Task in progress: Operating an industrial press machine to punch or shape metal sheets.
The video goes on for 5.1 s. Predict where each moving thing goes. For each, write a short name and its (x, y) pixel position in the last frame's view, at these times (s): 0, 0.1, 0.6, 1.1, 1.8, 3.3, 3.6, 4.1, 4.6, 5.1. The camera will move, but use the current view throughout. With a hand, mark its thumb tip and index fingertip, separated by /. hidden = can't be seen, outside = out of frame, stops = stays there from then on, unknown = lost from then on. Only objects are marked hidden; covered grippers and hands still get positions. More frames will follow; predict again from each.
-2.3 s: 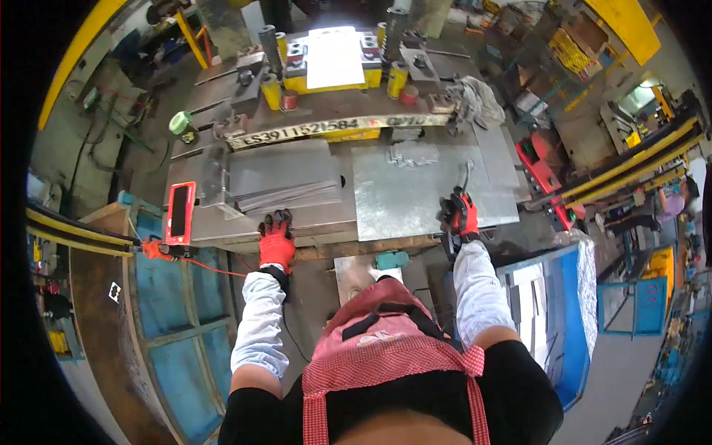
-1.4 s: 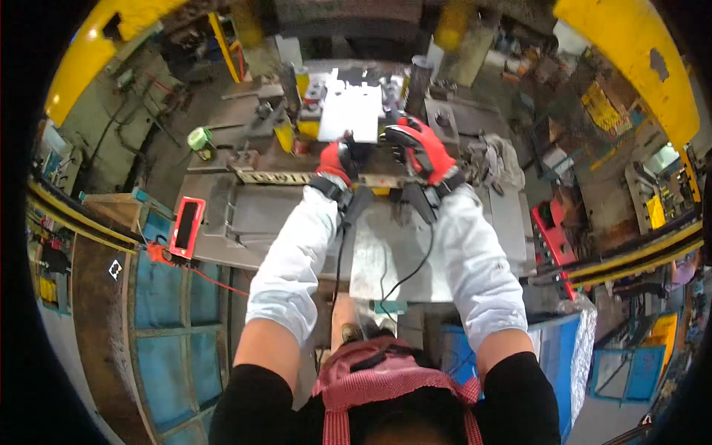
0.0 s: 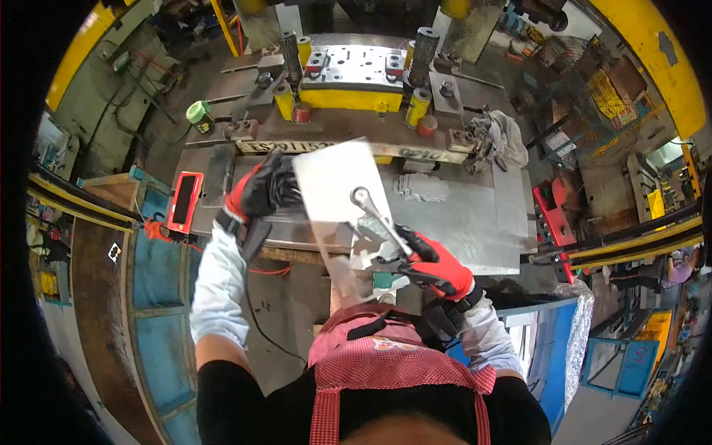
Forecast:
metal pickup wand with round tip: (384, 222) (397, 187) (381, 89) (487, 215) (494, 238) (492, 237) (494, 238) (392, 94) (434, 209) (452, 221)
rectangular metal sheet: (350, 217) (366, 186) (355, 88) (355, 91) (355, 89) (352, 87) (357, 89) (355, 110) (199, 250) hidden
small stamped metal plate: hidden hidden hidden hidden hidden hidden hidden (362, 72) (406, 161) (422, 185)
left hand: (279, 159)/(308, 167) (287, 183)/(317, 185) (337, 128)/(361, 126) (339, 127)/(360, 127) (339, 122)/(358, 126) (338, 123)/(361, 124) (338, 118)/(365, 126) (348, 162)/(352, 148) (199, 310)/(198, 296) (131, 269)/(128, 264)
right hand: (409, 270)/(398, 232) (416, 232)/(410, 198) (381, 112)/(378, 107) (471, 230)/(478, 219) (482, 242)/(479, 242) (481, 242)/(478, 243) (480, 242)/(478, 242) (400, 130)/(396, 122) (438, 237)/(428, 219) (460, 246)/(451, 235)

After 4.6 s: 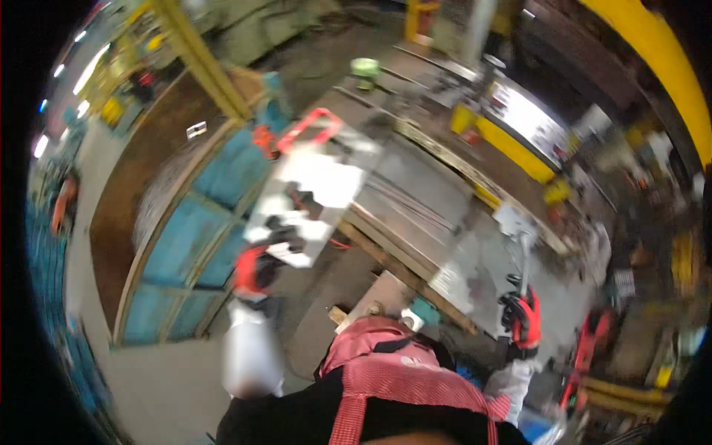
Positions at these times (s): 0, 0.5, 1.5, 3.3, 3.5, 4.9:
metal pickup wand with round tip: (524, 273) (525, 290) (547, 285) (476, 207) (467, 241) (509, 220)
rectangular metal sheet: (406, 189) (406, 189) (406, 189) (414, 174) (403, 192) (504, 151)
small stamped metal plate: (514, 220) (512, 247) stops
left hand: (272, 245)/(277, 232) (210, 167)/(209, 162) (477, 283)/(477, 276) (399, 197)/(417, 199) (403, 226)/(407, 219) (468, 167)/(486, 176)
right hand: (516, 297)/(514, 278) (520, 313)/(517, 301) (535, 294)/(533, 281) (475, 236)/(473, 233) (472, 275)/(470, 267) (499, 253)/(494, 246)

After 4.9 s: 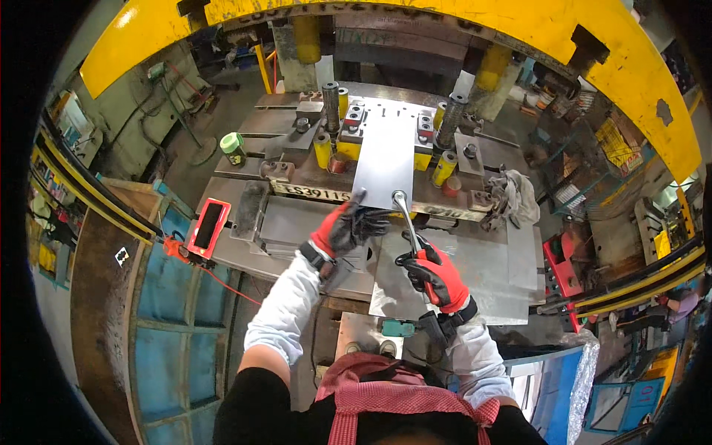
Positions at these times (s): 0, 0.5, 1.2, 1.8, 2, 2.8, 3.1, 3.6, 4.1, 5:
metal pickup wand with round tip: (411, 225) (427, 204) (496, 275) (495, 274) (495, 274) (492, 273) (493, 273) (495, 276) (418, 131) (474, 265)
rectangular metal sheet: (386, 161) (385, 149) (388, 148) (386, 150) (386, 149) (387, 147) (388, 147) (385, 148) (399, 156) (390, 135)
small stamped metal plate: hidden hidden hidden hidden hidden hidden hidden hidden (401, 115) (433, 243)
left hand: (354, 193)/(376, 193) (371, 177)/(388, 185) (373, 177)/(394, 186) (375, 175)/(394, 184) (373, 175)/(392, 182) (369, 177)/(389, 181) (370, 174)/(389, 182) (372, 175)/(391, 182) (376, 178)/(390, 186) (373, 156)/(387, 159)
right hand: (413, 259)/(407, 254) (434, 241)/(431, 236) (480, 283)/(483, 275) (481, 281)/(478, 283) (479, 281)/(477, 284) (477, 279)/(478, 280) (478, 282)/(479, 278) (476, 280)/(474, 286) (417, 154)/(409, 146) (464, 284)/(457, 276)

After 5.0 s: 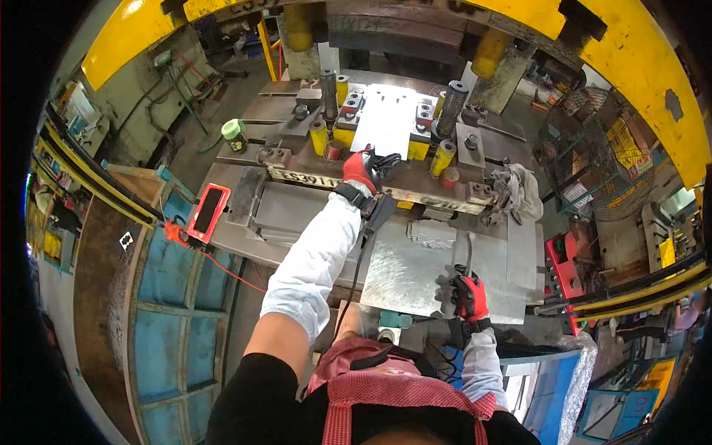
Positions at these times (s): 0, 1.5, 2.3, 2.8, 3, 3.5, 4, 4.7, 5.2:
metal pickup wand with round tip: (469, 259) (489, 275) (490, 274) (489, 274) (491, 276) (416, 147) (473, 205) (438, 249) (412, 235)
rectangular metal sheet: (385, 122) (374, 122) (374, 122) (374, 122) (374, 122) (374, 122) (389, 122) (327, 212) (376, 245)
left hand: (369, 144)/(383, 147) (309, 281)/(313, 256) (307, 280)/(313, 256) (306, 278)/(311, 260) (309, 278)/(315, 256) (343, 238)/(339, 236) (364, 147)/(370, 145) (273, 191)/(277, 176) (309, 189)/(336, 181)
right hand: (458, 278)/(451, 270) (475, 283)/(475, 281) (474, 284)/(474, 281) (476, 283)/(473, 279) (477, 285)/(476, 281) (423, 181)/(421, 174) (466, 240)/(459, 227) (449, 286)/(451, 251) (425, 275)/(419, 246)

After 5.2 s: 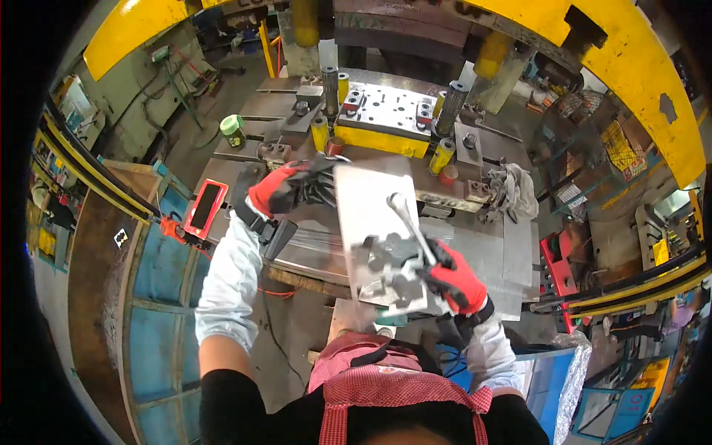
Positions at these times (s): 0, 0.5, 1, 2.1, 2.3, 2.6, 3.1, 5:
metal pickup wand with round tip: (414, 230) (409, 131) (477, 223) (492, 277) (493, 278) (496, 280) (493, 278) (457, 254)
rectangular metal sheet: (382, 239) (384, 132) (380, 134) (378, 133) (383, 134) (387, 153) (388, 134) hidden
left hand: (314, 184)/(339, 176) (357, 168)/(377, 164) (358, 166)/(374, 166) (376, 170)/(385, 168) (373, 164)/(384, 165) (373, 165)/(387, 163) (366, 162)/(380, 161) (109, 268)/(118, 261)
right hand: (426, 270)/(420, 241) (413, 149)/(408, 146) (459, 243)/(468, 228) (482, 280)/(479, 278) (483, 282)/(480, 281) (483, 284)/(482, 281) (481, 282)/(481, 277) (459, 274)/(454, 267)

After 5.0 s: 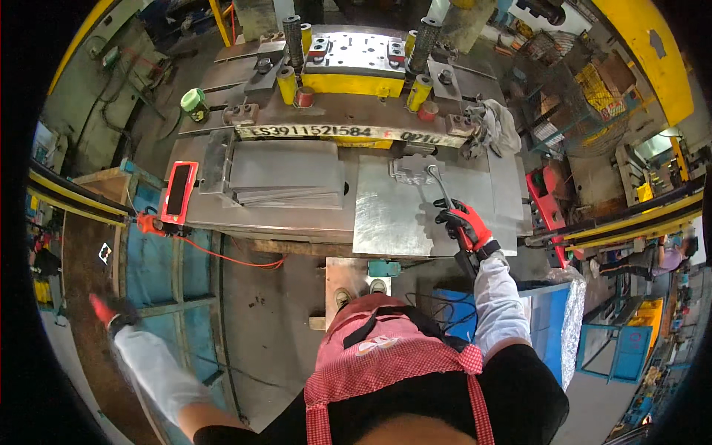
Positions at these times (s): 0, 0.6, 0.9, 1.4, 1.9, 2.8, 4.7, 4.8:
metal pickup wand with round tip: (443, 191) (369, 169) (348, 157) (383, 243) (404, 141) (462, 193) (478, 214) (478, 214)
rectangular metal sheet: (285, 165) (285, 165) (285, 165) (298, 207) (372, 62) (349, 71) (357, 86) (359, 76)
left hand: (93, 291)/(100, 280) (276, 278)/(279, 271) (292, 231)/(303, 220) (301, 267)/(297, 247) (333, 94)/(338, 91) (335, 104)/(351, 110) (333, 102)/(351, 105) (332, 102)/(349, 104)
right hand: (449, 211)/(441, 205) (386, 196)/(376, 184) (362, 179)/(352, 172) (413, 270)/(395, 249) (420, 179)/(407, 163) (450, 207)/(455, 193) (463, 221)/(464, 217) (463, 221)/(464, 216)

